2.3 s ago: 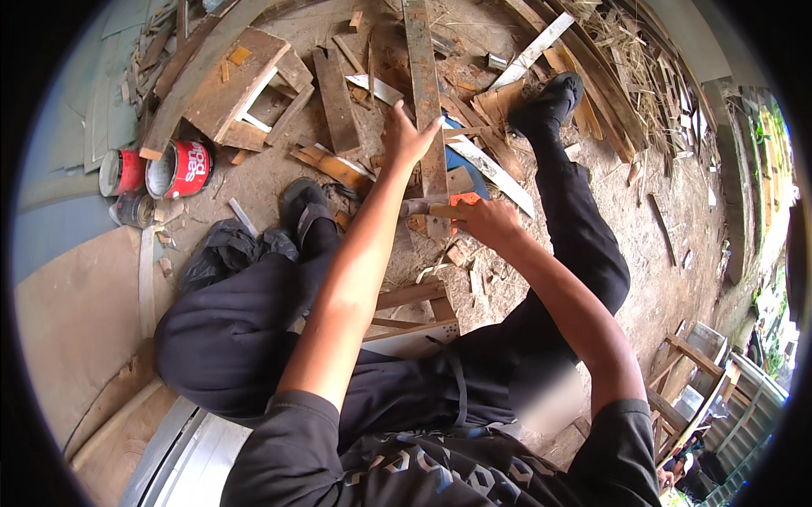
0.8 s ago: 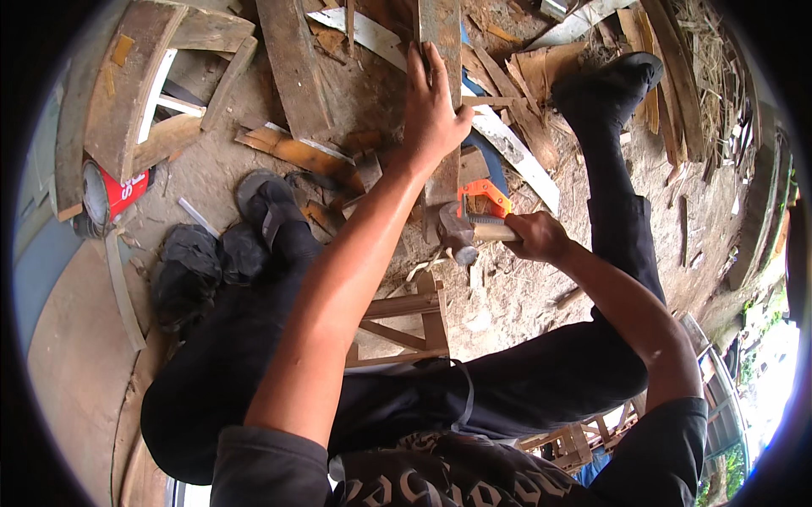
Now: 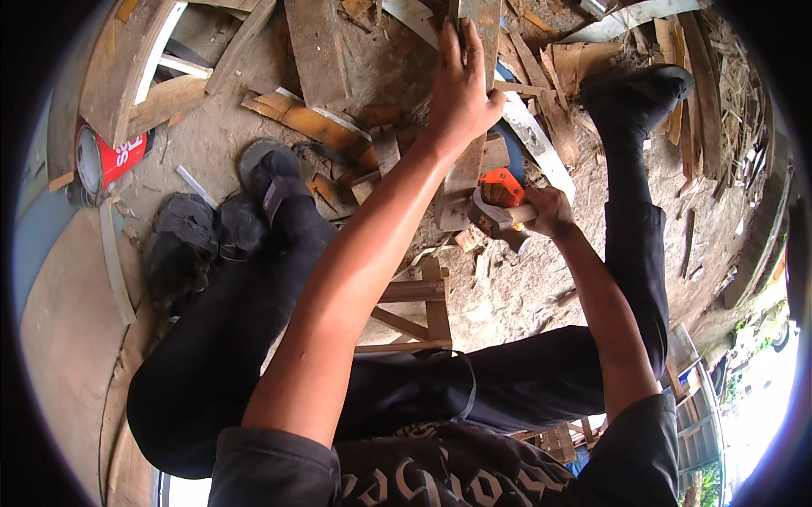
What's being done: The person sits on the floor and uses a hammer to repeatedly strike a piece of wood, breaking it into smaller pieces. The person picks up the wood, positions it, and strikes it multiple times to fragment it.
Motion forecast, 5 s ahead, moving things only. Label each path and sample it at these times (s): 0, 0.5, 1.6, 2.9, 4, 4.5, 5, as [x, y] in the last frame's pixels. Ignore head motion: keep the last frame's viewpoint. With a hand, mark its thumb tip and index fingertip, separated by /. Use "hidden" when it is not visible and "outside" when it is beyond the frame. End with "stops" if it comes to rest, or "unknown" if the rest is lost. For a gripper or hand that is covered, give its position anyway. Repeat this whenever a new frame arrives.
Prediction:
claw hammer with wooden handle: [505, 217] [508, 210] [456, 250] [458, 211] [516, 216] [482, 215] [461, 208]
long weathered wooden plank: [475, 63] [479, 49] outside outside outside outside outside
left hand: [497, 87]/[465, 22] [500, 89]/[465, 24] [465, 23]/outside [494, 30]/outside [497, 3]/outside [477, 11]/outside [456, 5]/outside
right hand: [519, 211]/[526, 201] [513, 208]/[520, 197] [461, 288]/[480, 284] [456, 237]/[463, 232] [488, 243]/[495, 218] [471, 247]/[476, 242] [455, 234]/[457, 238]

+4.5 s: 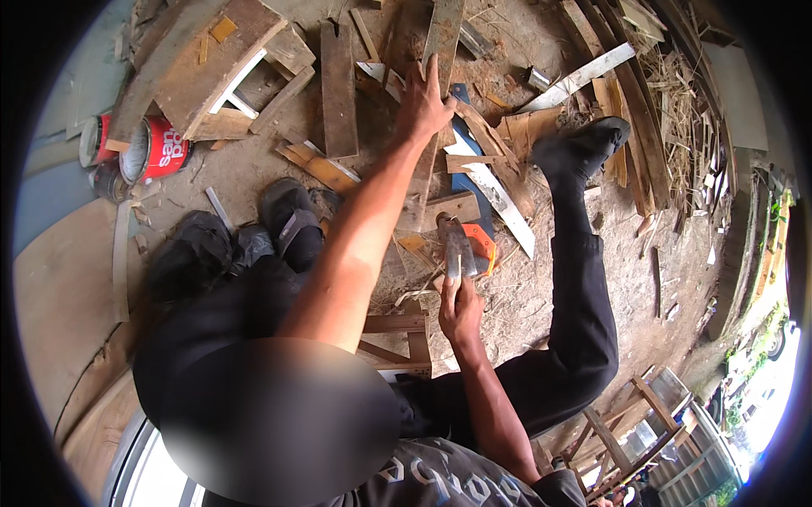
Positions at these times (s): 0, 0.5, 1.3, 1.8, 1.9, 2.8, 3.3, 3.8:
claw hammer with wooden handle: [454, 253] [438, 249] [436, 233] [415, 201] [403, 180] [328, 85] [364, 111] [373, 150]
long weathered wooden plank: [438, 70] [424, 70] [392, 21] [392, 36] [398, 37] [412, 6] [419, 5] [413, 9]
left hand: [454, 96]/[431, 52] [440, 91]/[401, 67] [413, 28]/[384, 20] [365, 150]/[322, 124] [366, 151]/[328, 126] [370, 141]/[332, 117] [371, 142]/[337, 118] [364, 143]/[334, 115]
right hand: [446, 278]/[451, 278] [433, 268]/[435, 276] [422, 255]/[425, 271] [402, 229]/[415, 245] [394, 212]/[410, 225] [336, 132]/[357, 124] [380, 135]/[395, 121] [386, 171]/[400, 162]

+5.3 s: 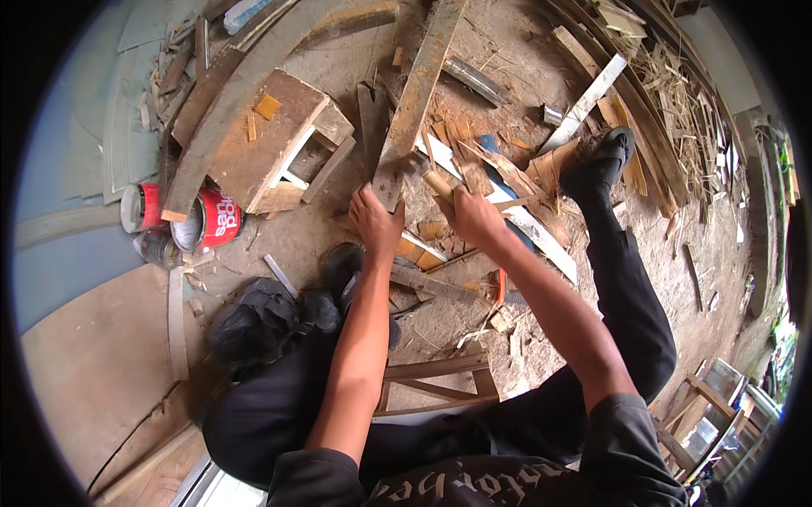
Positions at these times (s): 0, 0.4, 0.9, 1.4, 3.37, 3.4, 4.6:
claw hammer with wooden handle: [431, 179] [503, 214] [510, 303] [509, 294] [505, 314] [500, 311] [487, 294]
long weathered wooden plank: [419, 89] [431, 91] [469, 131] [465, 132] [464, 149] [463, 151] [476, 128]
left hand: [401, 200]/[369, 185] [394, 197]/[407, 195] [439, 246]/[470, 253] [395, 245]/[388, 261] [471, 204]/[445, 198] [470, 205]/[445, 198] [476, 201]/[445, 197]
right hand: [437, 209]/[456, 209] [498, 232]/[497, 259] [503, 319]/[502, 331] [500, 309]/[500, 326] [494, 326]/[500, 306] [491, 324]/[498, 304] [483, 290]/[486, 281]

